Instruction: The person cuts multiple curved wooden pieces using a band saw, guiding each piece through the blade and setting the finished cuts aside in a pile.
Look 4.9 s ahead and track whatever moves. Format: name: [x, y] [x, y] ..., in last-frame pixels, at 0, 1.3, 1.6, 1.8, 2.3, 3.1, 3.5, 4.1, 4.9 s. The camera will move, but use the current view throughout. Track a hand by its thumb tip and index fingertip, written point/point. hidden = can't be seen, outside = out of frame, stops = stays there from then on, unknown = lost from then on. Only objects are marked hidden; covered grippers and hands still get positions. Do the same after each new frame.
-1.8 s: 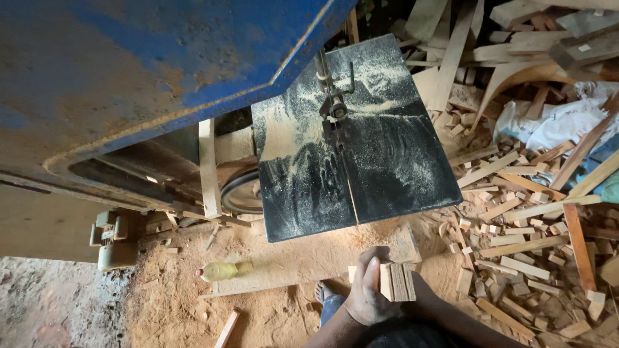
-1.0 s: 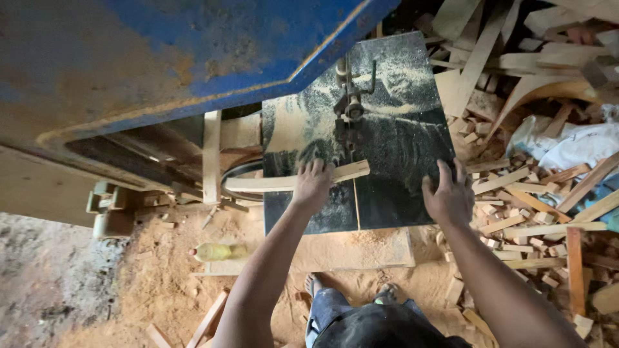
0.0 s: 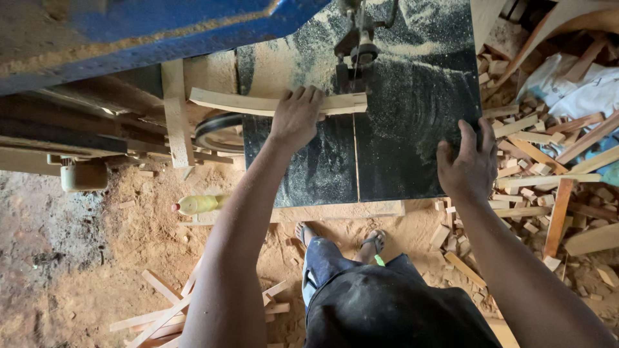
curved pale wooden piece: [278, 107] [279, 99] [278, 99] [277, 99] [277, 97] [328, 193] [374, 263] [399, 247] [398, 188]
left hand: [322, 113]/[320, 93] [323, 109]/[319, 88] [322, 108]/[320, 87] [325, 108]/[320, 86] [319, 105]/[318, 85] [355, 207]/[365, 188] [381, 281]/[387, 257] [424, 317]/[443, 310] [411, 207]/[387, 176]
right hand: [443, 145]/[462, 121] [446, 143]/[466, 120] [445, 144]/[465, 121] [444, 144]/[465, 120] [444, 142]/[465, 119] [446, 177]/[466, 156] [422, 221]/[432, 197] [401, 232]/[390, 221] [396, 225]/[426, 180]

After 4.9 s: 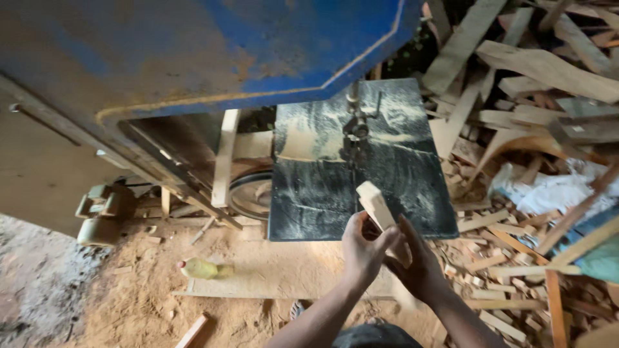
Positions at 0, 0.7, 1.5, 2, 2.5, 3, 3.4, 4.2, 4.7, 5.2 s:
curved pale wooden piece: [385, 223] [427, 200] [418, 184] [415, 179] [413, 178] [413, 177] [413, 177] [412, 176] [418, 187] [445, 260]
left hand: [394, 229]/[376, 212] [341, 198]/[336, 182] [347, 180]/[344, 172] [344, 176]/[343, 167] [344, 174]/[342, 165] [343, 174]/[342, 165] [343, 173]/[341, 165] [343, 172]/[342, 163] [346, 183]/[341, 176] [349, 257]/[345, 256]
right hand: [387, 259]/[405, 221] [406, 199]/[393, 177] [389, 189]/[383, 167] [386, 183]/[383, 162] [386, 182]/[383, 161] [386, 182]/[383, 160] [386, 181]/[382, 160] [386, 181]/[382, 159] [388, 192]/[384, 168] [426, 268]/[423, 253]

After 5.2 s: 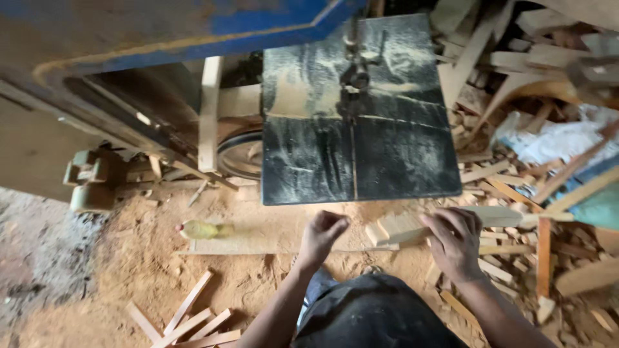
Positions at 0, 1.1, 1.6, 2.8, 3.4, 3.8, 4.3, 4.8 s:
curved pale wooden piece: [445, 220] [386, 195] [367, 206] [359, 195] [358, 189] stops
left hand: [346, 219]/[342, 218] [375, 263]/[367, 237] [371, 242]/[372, 251] [361, 179]/[336, 148] [359, 175]/[334, 144] stops
right hand: [425, 228]/[423, 214] [386, 235]/[363, 220] [371, 280]/[384, 247] [370, 246]/[370, 242] [371, 238]/[371, 240] [371, 237]/[369, 239] stops

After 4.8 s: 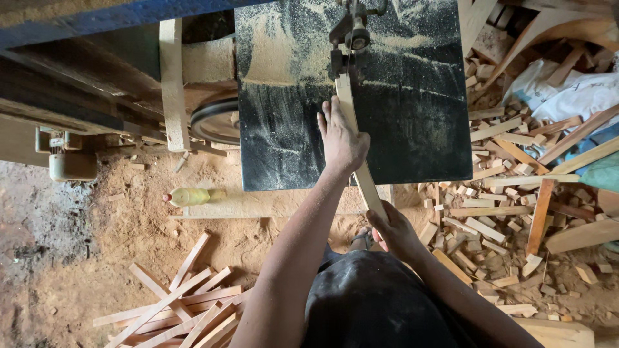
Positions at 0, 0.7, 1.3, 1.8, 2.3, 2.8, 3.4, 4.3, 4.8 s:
right hand: [369, 211]/[368, 207] [368, 209]/[369, 206] [368, 209]/[370, 207] [367, 207]/[369, 206] [366, 207]/[368, 207] [366, 206]/[368, 204] [372, 221]/[369, 217] [365, 225]/[371, 210] [364, 224]/[369, 210]

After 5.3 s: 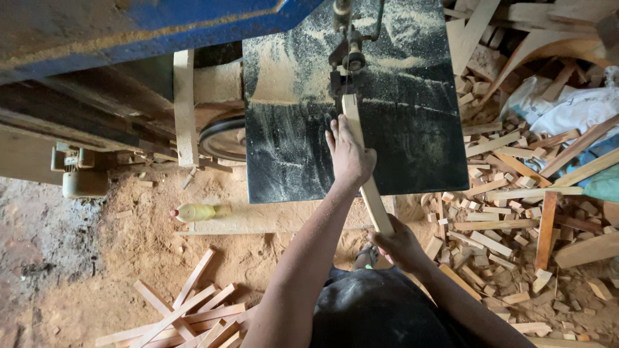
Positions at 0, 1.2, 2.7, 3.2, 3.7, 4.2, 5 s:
curved pale wooden piece: [363, 166] [363, 164] [362, 162] [363, 162] [365, 171] [417, 275] [392, 272]
left hand: [365, 151]/[338, 115] [365, 149]/[338, 113] [365, 146]/[336, 110] [367, 146]/[337, 110] [368, 153]/[338, 117] [421, 302]/[414, 266] [401, 311]/[398, 275]
right hand: [370, 235]/[376, 218] [370, 234]/[377, 216] [370, 230]/[376, 214] [369, 228]/[374, 214] [374, 239]/[378, 223] [413, 262]/[404, 247] [381, 260]/[384, 234]

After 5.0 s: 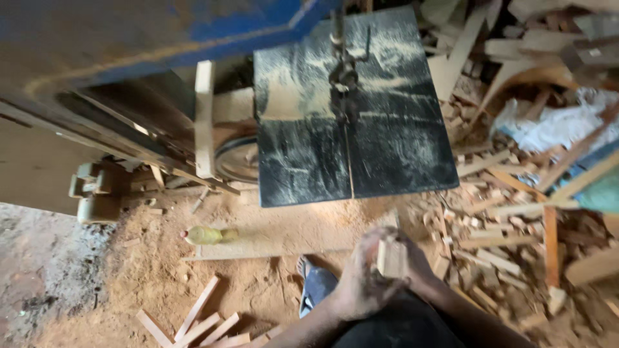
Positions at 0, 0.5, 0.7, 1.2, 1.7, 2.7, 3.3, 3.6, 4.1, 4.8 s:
curved pale wooden piece: [391, 259] [285, 179] [283, 163] [285, 149] [286, 147] [287, 146] [288, 149] stops
left hand: [399, 281]/[392, 242] [325, 160]/[314, 145] [322, 155]/[321, 139] [326, 140]/[321, 126] [327, 138]/[323, 123] stops
right hand: [381, 258]/[383, 235] [393, 167]/[401, 146] [399, 162]/[409, 143] [399, 167]/[409, 148] stops

